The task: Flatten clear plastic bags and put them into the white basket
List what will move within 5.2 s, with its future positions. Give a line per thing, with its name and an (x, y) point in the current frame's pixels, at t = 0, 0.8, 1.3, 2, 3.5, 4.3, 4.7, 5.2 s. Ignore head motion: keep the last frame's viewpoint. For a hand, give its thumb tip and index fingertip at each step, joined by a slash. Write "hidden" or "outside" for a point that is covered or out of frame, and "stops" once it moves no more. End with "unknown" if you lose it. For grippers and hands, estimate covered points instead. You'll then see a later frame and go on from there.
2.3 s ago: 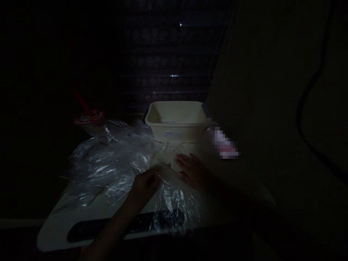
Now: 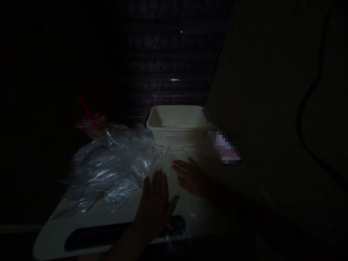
clear plastic bag: (181, 194) (185, 189) (185, 189) (185, 192) (180, 194) (183, 194) stops
left hand: (177, 200)/(167, 177) (189, 206)/(190, 182) (209, 239)/(216, 216) (204, 240)/(209, 223) (197, 242)/(204, 224) (181, 186)/(184, 175) (186, 179)/(189, 173) (178, 173)/(181, 175)

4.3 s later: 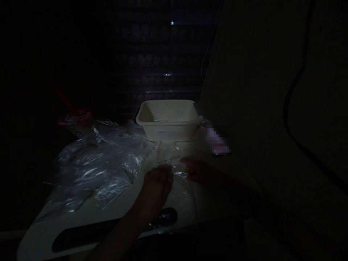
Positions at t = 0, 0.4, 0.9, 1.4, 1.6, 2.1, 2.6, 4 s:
clear plastic bag: (175, 187) (175, 187) (176, 186) (179, 187) (181, 187) (181, 187) (181, 188) (186, 189)
left hand: (172, 179)/(176, 169) (178, 172)/(181, 167) (170, 168)/(173, 169) (182, 185)/(182, 168) (183, 183)/(182, 167) (181, 176)/(182, 164) (182, 181)/(184, 170) (188, 190)/(191, 172)
right hand: (187, 180)/(178, 163) (187, 180)/(178, 162) (187, 181)/(178, 163) (192, 179)/(188, 164) (190, 170)/(192, 158) (189, 180)/(192, 159) (189, 179)/(192, 158) (198, 189)/(190, 179)

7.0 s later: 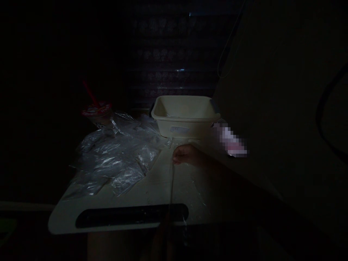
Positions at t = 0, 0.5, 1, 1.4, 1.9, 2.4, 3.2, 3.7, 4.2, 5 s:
right hand: (173, 161)/(175, 159) (187, 162)/(185, 165) (190, 178)/(186, 175) (195, 178)/(191, 178) (200, 174)/(191, 168) (194, 184)/(186, 170) (193, 194)/(184, 170) (196, 187)/(188, 167) (197, 187)/(190, 166) (201, 188)/(194, 176)

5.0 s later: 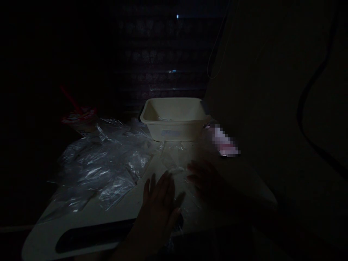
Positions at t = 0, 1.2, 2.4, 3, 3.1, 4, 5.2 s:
clear plastic bag: (184, 192) (183, 194) (187, 198) (189, 198) (189, 195) (185, 184) (185, 178)
left hand: (179, 207)/(179, 184) (169, 204)/(175, 181) (164, 218)/(177, 205) (165, 212)/(176, 203) (165, 210)/(175, 199) (168, 183)/(170, 177) (186, 199)/(182, 177)
right hand: (195, 192)/(187, 180) (201, 195)/(190, 179) (213, 210)/(205, 199) unknown

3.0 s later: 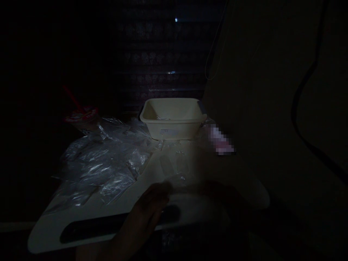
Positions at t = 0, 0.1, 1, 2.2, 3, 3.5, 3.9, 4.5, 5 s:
clear plastic bag: (186, 192) (186, 190) (183, 180) (182, 175) stops
left hand: (163, 205)/(174, 197) (163, 203)/(172, 193) (167, 179)/(169, 174) (183, 194)/(180, 173) (182, 195)/(175, 172) (183, 193)/(174, 171) (184, 193)/(174, 172) (191, 188)/(186, 167) (178, 182)/(172, 164)

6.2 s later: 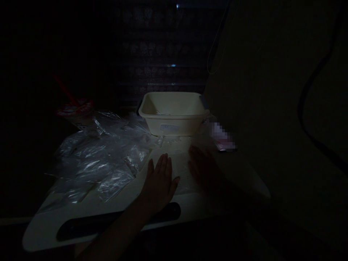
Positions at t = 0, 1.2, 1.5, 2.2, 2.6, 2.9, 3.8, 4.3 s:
left hand: (179, 179)/(172, 160) (185, 176)/(184, 160) unknown
right hand: (190, 164)/(187, 153) (190, 171)/(189, 155) (189, 171)/(190, 155) (189, 171)/(190, 155) (189, 171)/(190, 155) (189, 172)/(190, 156) (192, 169)/(191, 154) (193, 167)/(192, 154)

